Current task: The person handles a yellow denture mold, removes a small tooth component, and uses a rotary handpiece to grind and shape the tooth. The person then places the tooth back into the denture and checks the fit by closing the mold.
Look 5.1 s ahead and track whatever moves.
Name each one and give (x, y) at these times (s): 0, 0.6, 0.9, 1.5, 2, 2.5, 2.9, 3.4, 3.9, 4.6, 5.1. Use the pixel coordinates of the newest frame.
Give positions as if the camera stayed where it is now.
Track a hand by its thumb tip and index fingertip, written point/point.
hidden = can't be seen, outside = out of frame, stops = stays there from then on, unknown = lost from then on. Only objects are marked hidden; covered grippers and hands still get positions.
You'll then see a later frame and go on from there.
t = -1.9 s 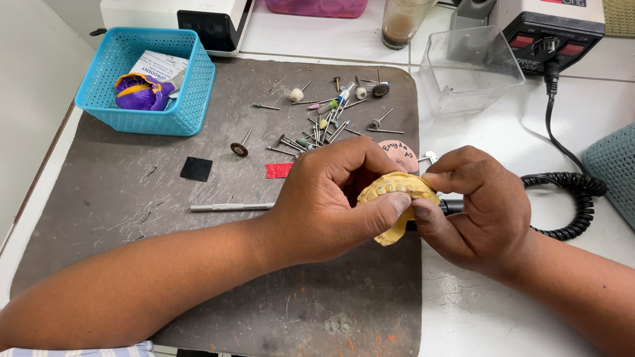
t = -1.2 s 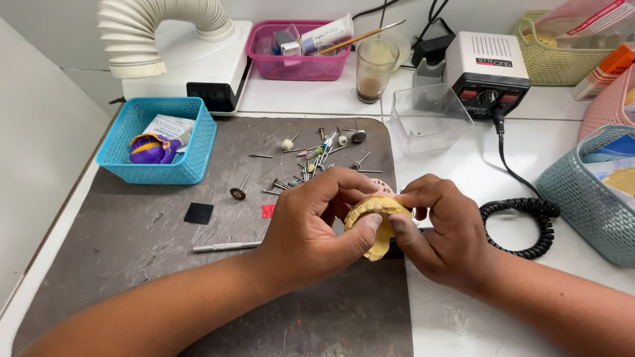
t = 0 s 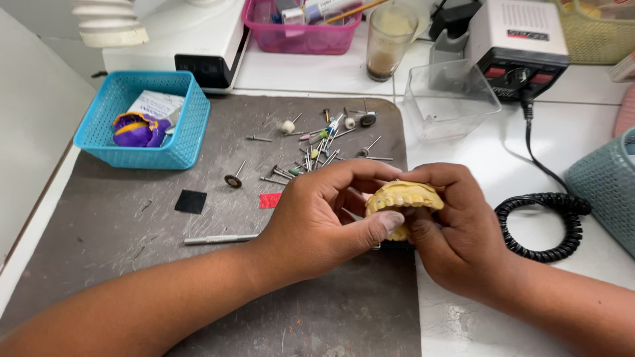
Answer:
yellow denture mold: (403, 202) (403, 222) (403, 223) (399, 224) (401, 226) (399, 209) (397, 216) (390, 225) (391, 224) (394, 226) (372, 192)
left hand: (397, 222)/(400, 177) (395, 250)/(399, 198) (393, 246)/(398, 202) (396, 250)/(394, 206) (397, 252)/(394, 215) (390, 230)/(385, 197) (388, 229)/(380, 206) (385, 233)/(384, 200) (391, 252)/(384, 200) (394, 252)/(383, 216) (383, 225)/(351, 203)
right hand: (409, 209)/(412, 179) (414, 222)/(431, 197) (411, 222)/(431, 198) (411, 222)/(427, 198) (407, 224)/(429, 201) (405, 216)/(414, 186) (403, 223)/(404, 192) (401, 229)/(394, 200) (407, 231)/(411, 201) (408, 225)/(422, 198) (385, 230)/(409, 181)

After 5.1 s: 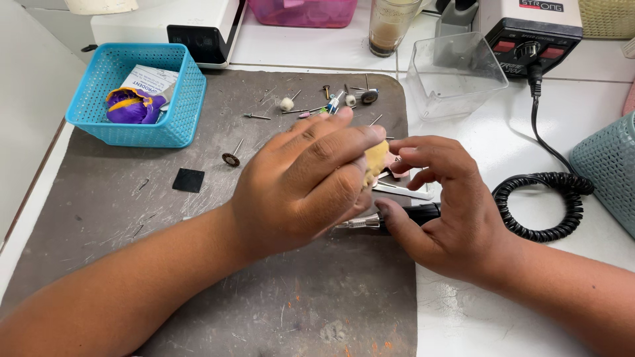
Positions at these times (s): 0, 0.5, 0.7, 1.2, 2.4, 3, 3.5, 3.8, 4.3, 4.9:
yellow denture mold: (372, 164) (371, 182) (370, 191) (357, 187) (425, 208) (609, 298) hidden hidden hidden hidden
left hand: (383, 199)/(351, 175) (378, 210)/(383, 167) (384, 209)/(381, 168) (374, 198)/(363, 159) (413, 241)/(429, 172) (364, 240)/(364, 209) (338, 265)/(339, 233) (324, 269)/(331, 245) (300, 258)/(301, 240) (307, 244)/(305, 233)
right hand: (384, 206)/(411, 153) (388, 198)/(401, 154) (388, 202)/(404, 159) (382, 222)/(386, 171) (434, 201)/(446, 189) outside outside outside outside (420, 288)/(425, 248)

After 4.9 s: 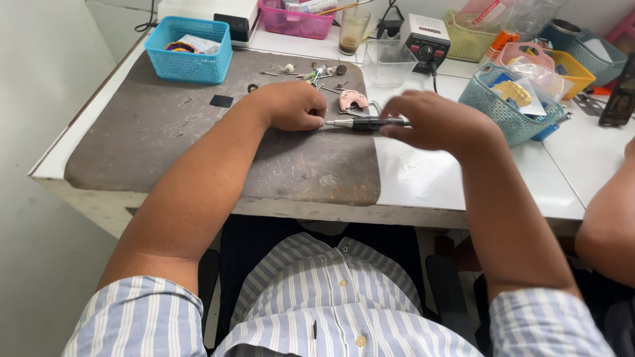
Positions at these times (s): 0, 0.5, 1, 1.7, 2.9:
black and silver rotary handpiece: (367, 124) (362, 117) (362, 106) stops
left hand: (319, 126)/(316, 123) (322, 118)/(317, 110) (328, 105)/(325, 99) (326, 110)/(325, 101) (324, 107)/(319, 101)
right hand: (386, 134)/(387, 121) (378, 132)/(375, 116) (351, 116)/(364, 106) (353, 124)/(359, 109) (350, 122)/(355, 109)

